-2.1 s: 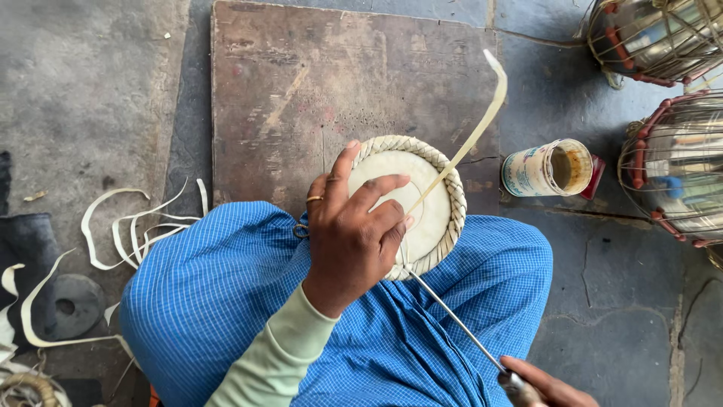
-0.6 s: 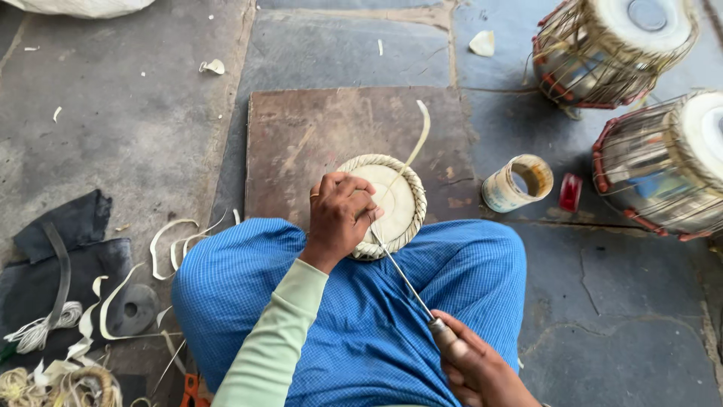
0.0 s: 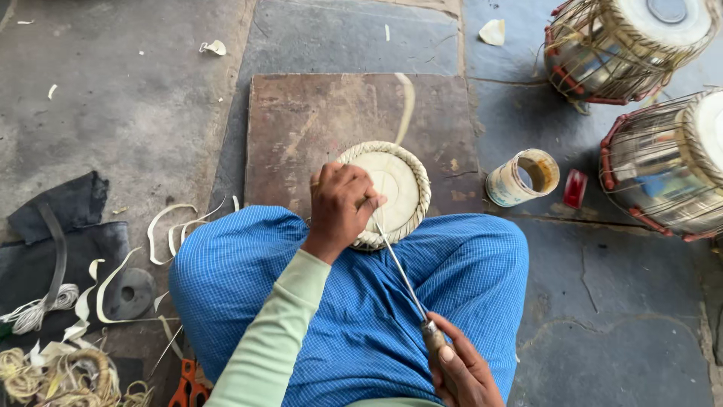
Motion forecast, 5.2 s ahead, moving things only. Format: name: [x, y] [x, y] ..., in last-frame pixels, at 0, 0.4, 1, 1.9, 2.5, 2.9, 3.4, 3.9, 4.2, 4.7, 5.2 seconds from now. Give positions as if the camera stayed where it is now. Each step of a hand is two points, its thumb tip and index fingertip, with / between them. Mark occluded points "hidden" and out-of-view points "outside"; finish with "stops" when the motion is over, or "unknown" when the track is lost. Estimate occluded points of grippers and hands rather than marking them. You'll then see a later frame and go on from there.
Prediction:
wooden-handled awl: [424, 317] [429, 302] [434, 300] [420, 296] [413, 304] [413, 308] [421, 318] [435, 366] [434, 355] stops
long cream rawhide strip: [400, 138] [434, 184] [377, 158] [382, 150] [383, 157] [385, 161] [404, 175] [399, 140] [422, 154] [422, 151] [432, 178]
left hand: [385, 200]/[371, 199] [383, 220]/[372, 217] [391, 226]/[391, 205] [364, 223]/[360, 223] [366, 234]/[361, 235] [375, 237]/[370, 219] [383, 246]/[379, 218] [385, 220]/[381, 202] [389, 190]/[377, 190] [396, 176]/[394, 162] [404, 193]/[401, 182]
right hand: [444, 349]/[431, 324] [446, 323]/[431, 300] [396, 220]/[403, 216] [409, 326]/[406, 283] [403, 335]/[399, 290] [401, 339]/[396, 294] [426, 345]/[410, 329] [430, 355]/[423, 326] [389, 229]/[383, 215] [402, 250]/[400, 229] [399, 253]/[394, 255]

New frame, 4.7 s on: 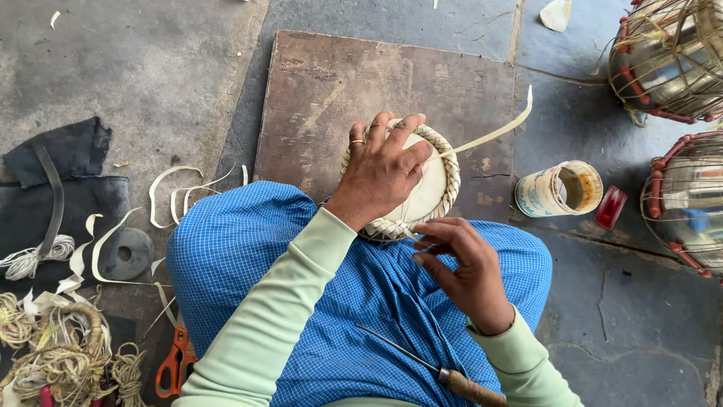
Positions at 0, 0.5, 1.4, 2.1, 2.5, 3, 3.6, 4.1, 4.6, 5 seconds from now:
small tabla drum with braided rim: [401, 182] [403, 199] [404, 205] [405, 182] [411, 195] [413, 195] [410, 195] [399, 193] [416, 195] [414, 193]
wooden-handled awl: [434, 370] [434, 370] [434, 370] [441, 372] [572, 345] [531, 207] [381, 119] [341, 75] [566, 297] [599, 367]
long cream rawhide strip: [458, 149] [463, 180] [466, 200] [451, 148] [430, 128] [442, 120] [446, 121] [436, 255] [454, 117] [451, 118]
left hand: [422, 171]/[423, 155] [429, 192]/[428, 180] [419, 197]/[426, 189] [418, 160]/[414, 154] [422, 138]/[416, 133] [432, 137]/[430, 126] [428, 138]/[429, 134] [435, 147]/[426, 118] [434, 133]/[433, 132] [431, 135]/[432, 131]
right hand: [417, 255]/[419, 233] [411, 253]/[406, 255] [414, 270]/[404, 264] outside/[466, 364] [619, 368]/[634, 320] [585, 268]/[633, 220] [472, 176]/[503, 96] [395, 147]/[393, 59] [628, 359]/[681, 309] outside/[642, 387]

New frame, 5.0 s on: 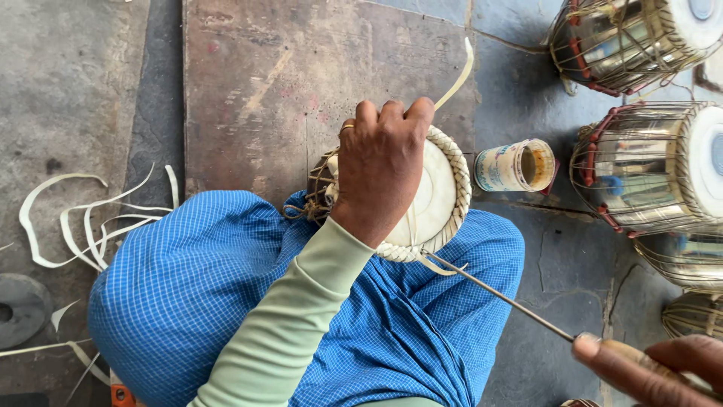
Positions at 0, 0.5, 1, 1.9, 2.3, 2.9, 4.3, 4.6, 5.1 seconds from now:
small tabla drum with braided rim: [398, 192] [397, 190] [396, 184] [390, 180] [397, 188] [399, 192] [399, 171] [401, 177] [393, 196]
wooden-handled awl: [567, 337] [560, 331] [500, 333] [422, 299] [439, 331] [439, 331] [440, 300] [443, 301] [444, 323]
long cream rawhide strip: [436, 106] [433, 104] [430, 99] [461, 170] [453, 258] [429, 228] [413, 159] [410, 171] [390, 234]
left hand: [413, 125]/[415, 120] [412, 120]/[411, 122] [406, 117]/[405, 114] [440, 159]/[448, 155] [454, 236]/[458, 234] [467, 290]/[451, 274] [407, 205]/[398, 207] [407, 212]/[398, 208] [386, 246]/[382, 240]
right hand: [606, 393]/[597, 346] [621, 373]/[592, 333] [532, 360]/[529, 350] [434, 331]/[433, 300] [498, 285]/[467, 284] [462, 282]/[448, 264] [430, 329]/[419, 289] [447, 330]/[449, 296] [439, 342]/[447, 331]

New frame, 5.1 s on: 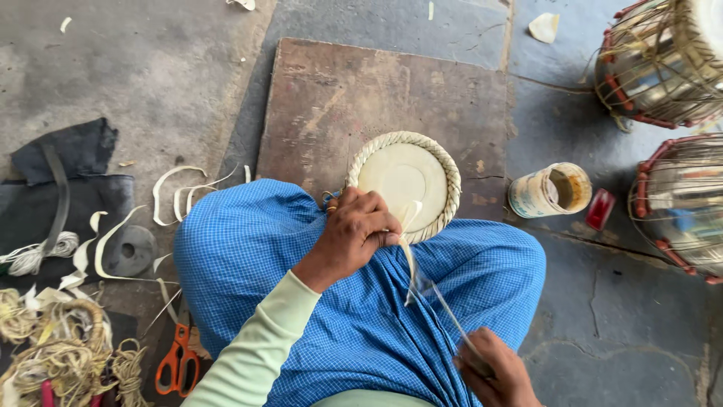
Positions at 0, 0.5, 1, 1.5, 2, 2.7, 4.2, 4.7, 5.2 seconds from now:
small tabla drum with braided rim: [402, 188] [394, 203] [395, 204] [404, 208] [399, 172] [397, 164] [389, 154] stops
wooden-handled awl: [464, 339] [428, 372] [428, 372] [428, 372] [425, 373] [491, 279] [474, 214] [480, 209] [460, 202]
long cream rawhide strip: [407, 232] [399, 268] [445, 308] [434, 302] [481, 260] [446, 109] [436, 67] stops
left hand: [401, 240]/[397, 234] [388, 266]/[393, 254] [390, 276]/[386, 257] [392, 279]/[392, 252] [409, 229]/[402, 218] [419, 145]/[410, 138] [433, 152]/[397, 123] [430, 152]/[392, 126] [424, 147]/[388, 127]
right hand: [462, 364]/[470, 352] [428, 305]/[421, 311] [491, 350]/[482, 362] [462, 314]/[454, 324] [453, 396]/[446, 361] [517, 329]/[518, 294] [501, 251]/[502, 222] [502, 243]/[495, 218] [468, 247]/[468, 219]

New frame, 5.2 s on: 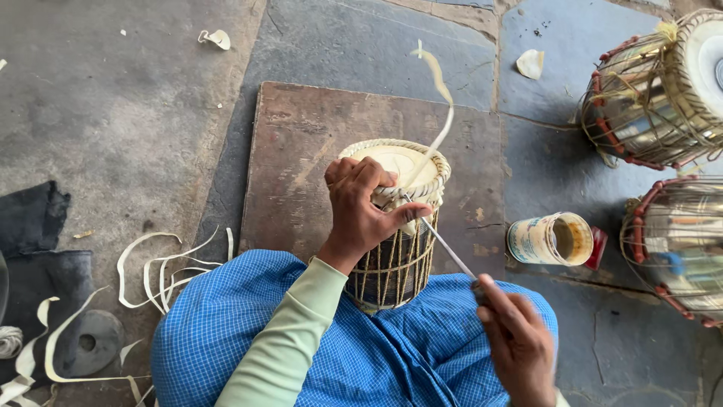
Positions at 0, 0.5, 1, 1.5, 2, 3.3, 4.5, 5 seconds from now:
small tabla drum with braided rim: [392, 222] [388, 231] [388, 246] [392, 247] [395, 245] [402, 242] [418, 251] [418, 252]
wooden-handled awl: [473, 277] [420, 310] [431, 340] [431, 340] [430, 316] [461, 334] outside outside
long cream rawhide strip: [446, 124] [446, 124] [446, 124] [463, 189] [463, 185] [479, 190] [450, 251] [497, 280]
left hand: [430, 212]/[388, 187] [412, 213]/[395, 206] [403, 249]/[409, 242] [413, 257]/[415, 250] [404, 252]/[398, 247] [439, 273]/[420, 245] [411, 310]/[423, 292] [428, 319]/[427, 302]
right hand: [479, 315]/[477, 284] [440, 322]/[413, 303] [437, 279]/[426, 267] [422, 253]/[424, 251] [420, 310]/[414, 306] [449, 351]/[446, 322] [418, 321]/[424, 318] outside

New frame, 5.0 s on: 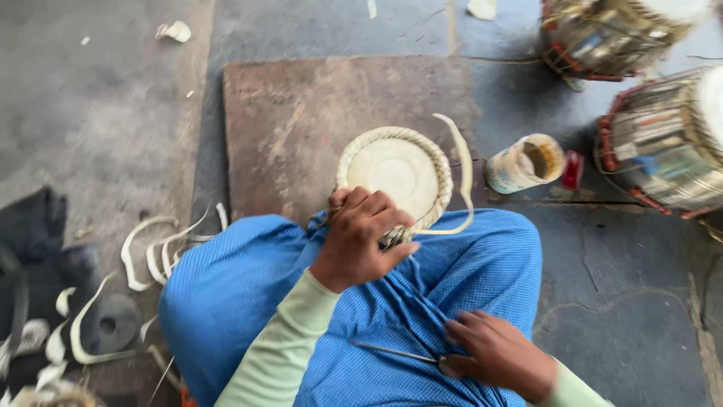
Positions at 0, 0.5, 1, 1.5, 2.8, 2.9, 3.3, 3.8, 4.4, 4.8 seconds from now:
wooden-handled awl: [436, 362] [586, 264] [472, 147] [313, 29] [576, 331] [574, 327] [549, 299] [500, 323] [434, 308] [435, 282]
long cream rawhide strip: [469, 194] [382, 147] [395, 147] [396, 148] [392, 149] [392, 152] [388, 149] [390, 145] [386, 132] [437, 197]
left hand: [413, 244]/[409, 227] [394, 172]/[385, 167] [400, 181]/[393, 172] [400, 188]/[396, 175] [396, 182]/[388, 184] [397, 183]/[389, 184] [392, 181]/[385, 179] [389, 182]/[383, 179] [381, 169]/[373, 167] [418, 188]/[417, 176]
right hand: [446, 354]/[456, 343] [651, 269]/[598, 242] [592, 116]/[535, 110] [413, 73]/[373, 78] [642, 366]/[598, 322] [631, 368]/[594, 337] [609, 358]/[565, 313] [534, 352]/[516, 316] [443, 311]/[427, 346] [454, 283]/[435, 282]

